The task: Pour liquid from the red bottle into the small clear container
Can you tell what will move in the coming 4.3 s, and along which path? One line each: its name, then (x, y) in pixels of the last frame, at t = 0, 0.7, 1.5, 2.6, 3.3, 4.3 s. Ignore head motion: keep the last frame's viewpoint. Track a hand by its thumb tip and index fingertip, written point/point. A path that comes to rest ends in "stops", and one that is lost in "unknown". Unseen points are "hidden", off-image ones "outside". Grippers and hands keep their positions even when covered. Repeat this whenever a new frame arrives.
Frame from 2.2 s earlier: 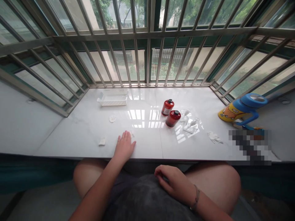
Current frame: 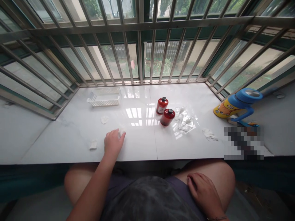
crumpled white wipe: (119, 132) (122, 134) (131, 132) hidden (93, 132) (91, 134)
left hand: (124, 134)/(120, 130) (120, 130)/(123, 133) (126, 138)/(130, 135) (164, 138)/(164, 134) (94, 132)/(94, 132) (103, 158)/(98, 157)

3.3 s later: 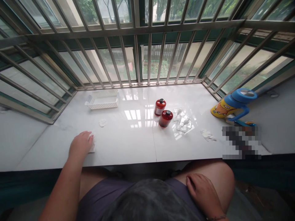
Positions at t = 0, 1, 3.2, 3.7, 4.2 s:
red bottle with black cap: (165, 118) (165, 118) (165, 118) (158, 111) (158, 110)
left hand: (92, 135)/(92, 135) (102, 162)/(97, 161) unknown
right hand: (188, 179)/(188, 180) (186, 176)/(184, 177) (164, 112)/(164, 108) (159, 105)/(159, 105) (180, 112)/(178, 109)

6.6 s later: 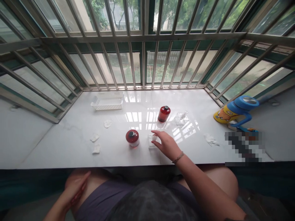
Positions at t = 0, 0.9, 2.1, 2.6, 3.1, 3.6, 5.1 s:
small clear square container: (153, 140) (154, 149) stops
clear container lid: (153, 138) (154, 146) (155, 146) (155, 146) (156, 145) (156, 145) (158, 140)
left hand: (93, 169)/(85, 187) (150, 166)/(153, 153) (152, 163)/(154, 152) (154, 156)/(153, 146) (157, 152)/(153, 146) (157, 152)/(153, 142) (156, 153)/(157, 143)
right hand: (153, 142)/(151, 132) (154, 148)/(156, 138) (172, 159)/(169, 158) (177, 180)/(174, 181) (161, 159)/(164, 144) (158, 157)/(162, 141) (158, 142)/(162, 134)

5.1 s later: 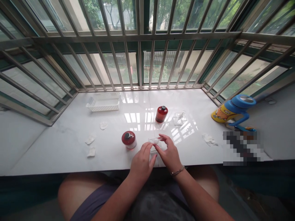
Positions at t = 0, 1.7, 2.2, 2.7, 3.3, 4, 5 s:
red bottle with white label: (130, 140) (130, 140) (130, 140) (130, 140) (129, 139) (132, 145) (134, 147)
clear container lid: (155, 141) (180, 134) (180, 128) (178, 127) stops
right hand: (156, 144)/(159, 135) (180, 139)/(185, 129) (184, 131)/(180, 124) (178, 134)/(176, 131) (130, 142)/(129, 134) (137, 144)/(131, 137) (136, 148)/(133, 138)

